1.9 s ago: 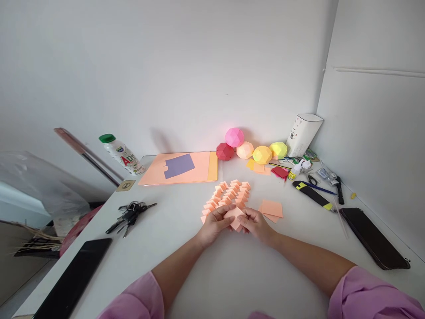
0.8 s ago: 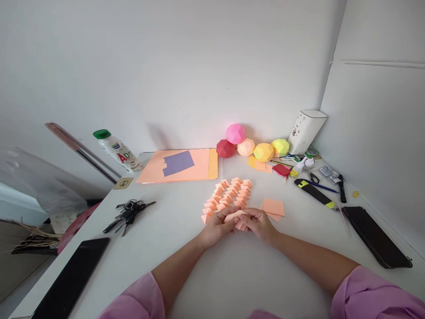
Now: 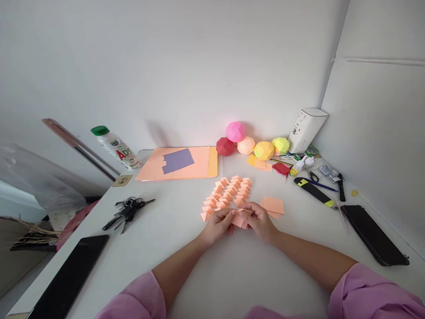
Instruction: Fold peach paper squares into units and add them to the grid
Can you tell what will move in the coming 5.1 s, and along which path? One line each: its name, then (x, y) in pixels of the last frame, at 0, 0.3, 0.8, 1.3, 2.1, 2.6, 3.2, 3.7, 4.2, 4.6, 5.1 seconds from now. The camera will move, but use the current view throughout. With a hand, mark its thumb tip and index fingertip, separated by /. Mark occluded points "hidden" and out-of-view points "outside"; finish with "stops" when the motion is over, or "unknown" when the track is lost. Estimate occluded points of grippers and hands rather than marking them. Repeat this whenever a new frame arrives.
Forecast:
peach paper square with creases: (240, 218) (240, 219) (239, 219) (240, 219) (239, 219) (239, 220) (239, 221) (238, 220) (240, 224) (241, 223) (241, 227)
left hand: (235, 211)/(243, 216) (236, 211)/(242, 213) (235, 212)/(242, 216) (239, 217)/(241, 215) (237, 213)/(236, 209) (237, 212)/(235, 212) (236, 212)/(232, 215) (230, 208)/(228, 211) (239, 216)/(235, 218) (229, 209)/(227, 215) (238, 219)/(233, 222)
right hand: (241, 214)/(242, 214) (241, 213)/(242, 215) (240, 213)/(243, 214) (243, 211)/(245, 215) (241, 214)/(235, 211) (241, 214)/(236, 216) (240, 214)/(237, 219) (241, 214)/(239, 219) (240, 217)/(239, 223) (242, 217)/(246, 222) (242, 221)/(245, 225)

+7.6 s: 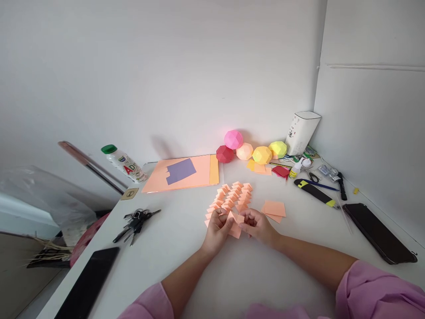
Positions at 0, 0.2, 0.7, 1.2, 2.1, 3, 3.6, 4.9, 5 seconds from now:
left hand: (233, 218)/(227, 215) (233, 218)/(228, 217) (236, 221)/(234, 209) (237, 220)/(237, 210) (240, 222)/(246, 218) (241, 222)/(246, 223) (240, 220)/(244, 225) (241, 223)/(240, 230) (241, 223)/(240, 231)
right hand: (240, 225)/(240, 218) (240, 224)/(241, 223) (240, 222)/(247, 229) (241, 219)/(248, 227) (242, 216)/(241, 213) (243, 216)/(244, 219) stops

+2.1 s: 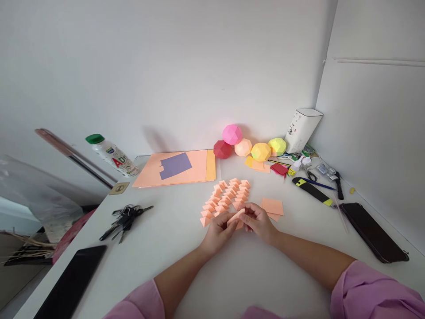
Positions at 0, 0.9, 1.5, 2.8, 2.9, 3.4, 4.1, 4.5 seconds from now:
left hand: (238, 220)/(244, 216) (238, 220)/(243, 221) (238, 218)/(241, 223) (238, 220)/(238, 228) (238, 221)/(237, 229) (239, 220)/(236, 229) (238, 221)/(236, 228) (238, 221)/(233, 231)

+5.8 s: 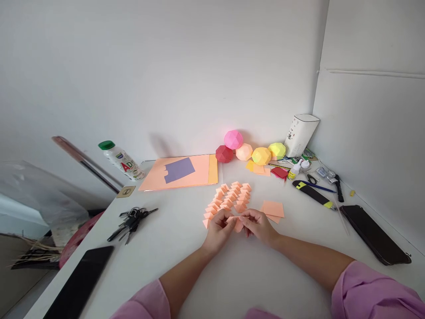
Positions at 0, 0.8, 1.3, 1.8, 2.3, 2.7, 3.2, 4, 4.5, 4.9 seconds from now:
left hand: (236, 217)/(233, 224) (238, 221)/(233, 226) (231, 214)/(229, 223) (239, 225)/(237, 228) (234, 218)/(233, 222) (238, 224)/(233, 228) (232, 216)/(227, 223) (235, 215)/(234, 210) (235, 218)/(233, 207) (236, 215)/(236, 219)
right hand: (241, 218)/(241, 223) (240, 222)/(243, 231) (243, 224)/(247, 229) (241, 225)/(244, 232) (244, 225)/(248, 230) (242, 226)/(244, 228) (246, 215)/(247, 217) (242, 216)/(240, 213) (243, 213)/(239, 212) (242, 216)/(240, 219)

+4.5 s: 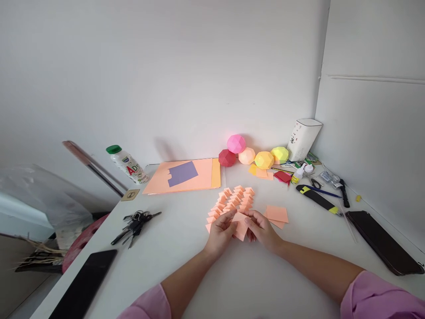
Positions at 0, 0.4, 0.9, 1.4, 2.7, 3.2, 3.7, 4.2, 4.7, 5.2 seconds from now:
left hand: (239, 223)/(236, 212) (239, 221)/(240, 224) (240, 223)/(239, 227) (243, 228)/(237, 225) (242, 226)/(242, 217) (243, 226)/(245, 217) (242, 226)/(246, 233) (243, 226)/(242, 236) (243, 227)/(237, 239) (244, 227)/(238, 239)
right hand: (247, 219)/(242, 217) (245, 221)/(244, 225) (247, 220)/(250, 227) (245, 223)/(252, 228) (245, 222)/(252, 228) (246, 221)/(246, 231) (246, 221)/(248, 223) stops

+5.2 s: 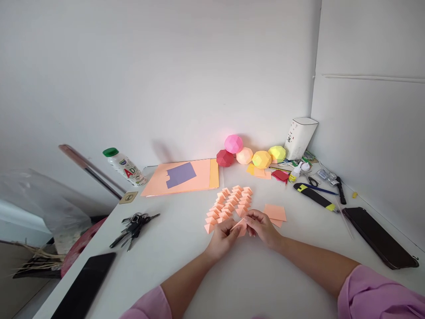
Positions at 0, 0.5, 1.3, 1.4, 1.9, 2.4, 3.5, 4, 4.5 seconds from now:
left hand: (242, 225)/(237, 238) (242, 226)/(237, 237) (241, 224)/(241, 231) (240, 223)/(240, 230) (239, 221)/(237, 229) (239, 221)/(236, 230) (242, 224)/(240, 228) (241, 225)/(238, 230) (231, 219)/(230, 225)

